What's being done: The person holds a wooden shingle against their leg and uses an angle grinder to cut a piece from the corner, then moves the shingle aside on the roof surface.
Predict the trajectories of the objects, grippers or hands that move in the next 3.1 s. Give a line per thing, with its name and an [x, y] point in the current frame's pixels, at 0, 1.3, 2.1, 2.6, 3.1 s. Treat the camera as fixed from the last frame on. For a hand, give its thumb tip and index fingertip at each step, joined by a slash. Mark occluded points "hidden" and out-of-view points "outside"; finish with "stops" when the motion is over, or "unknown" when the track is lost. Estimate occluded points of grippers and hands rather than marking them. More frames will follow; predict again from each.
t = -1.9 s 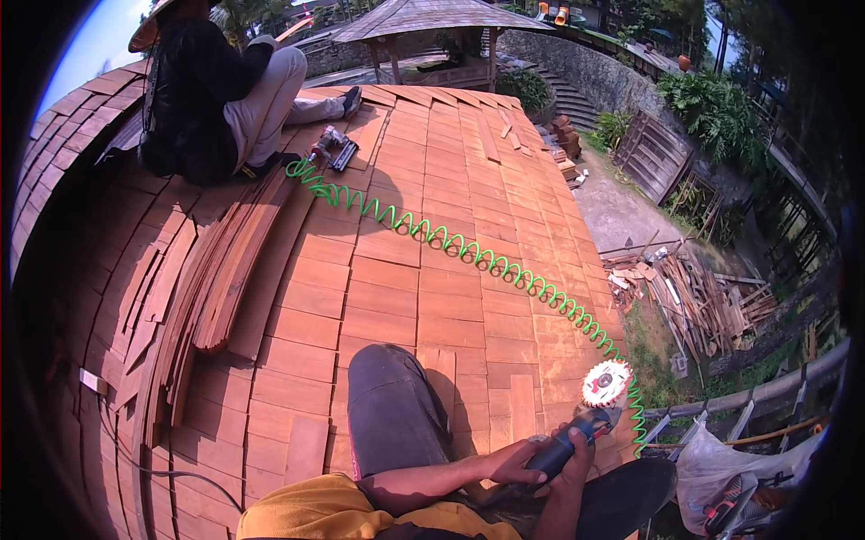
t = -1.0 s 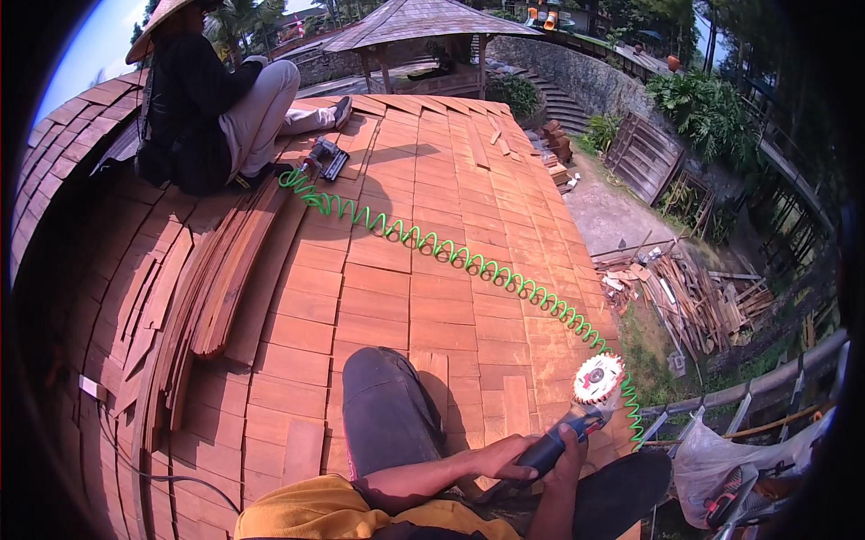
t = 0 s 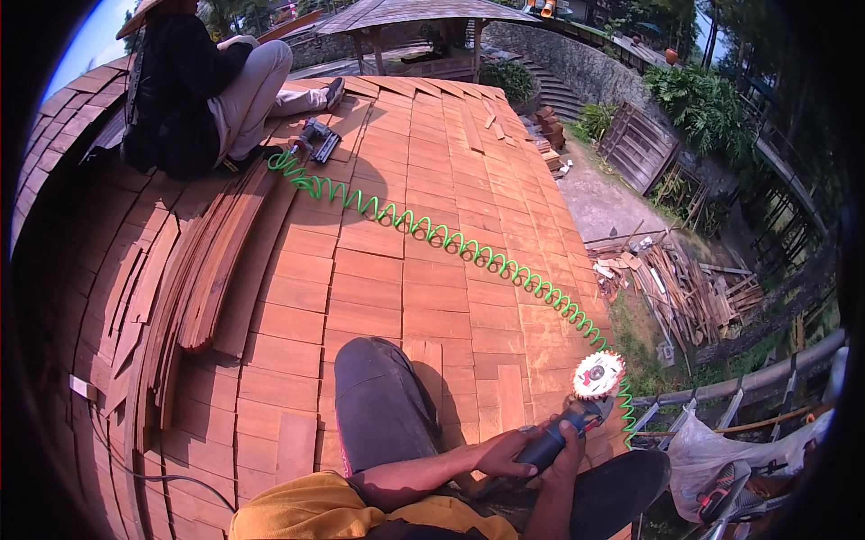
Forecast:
long wooden shingle: [286, 27] [286, 27] [349, 226] [400, 277] [407, 245]
left hand: [532, 472]/[544, 443] [534, 468]/[544, 440] [348, 233]/[347, 221] [407, 287]/[405, 271] [420, 296]/[423, 285]

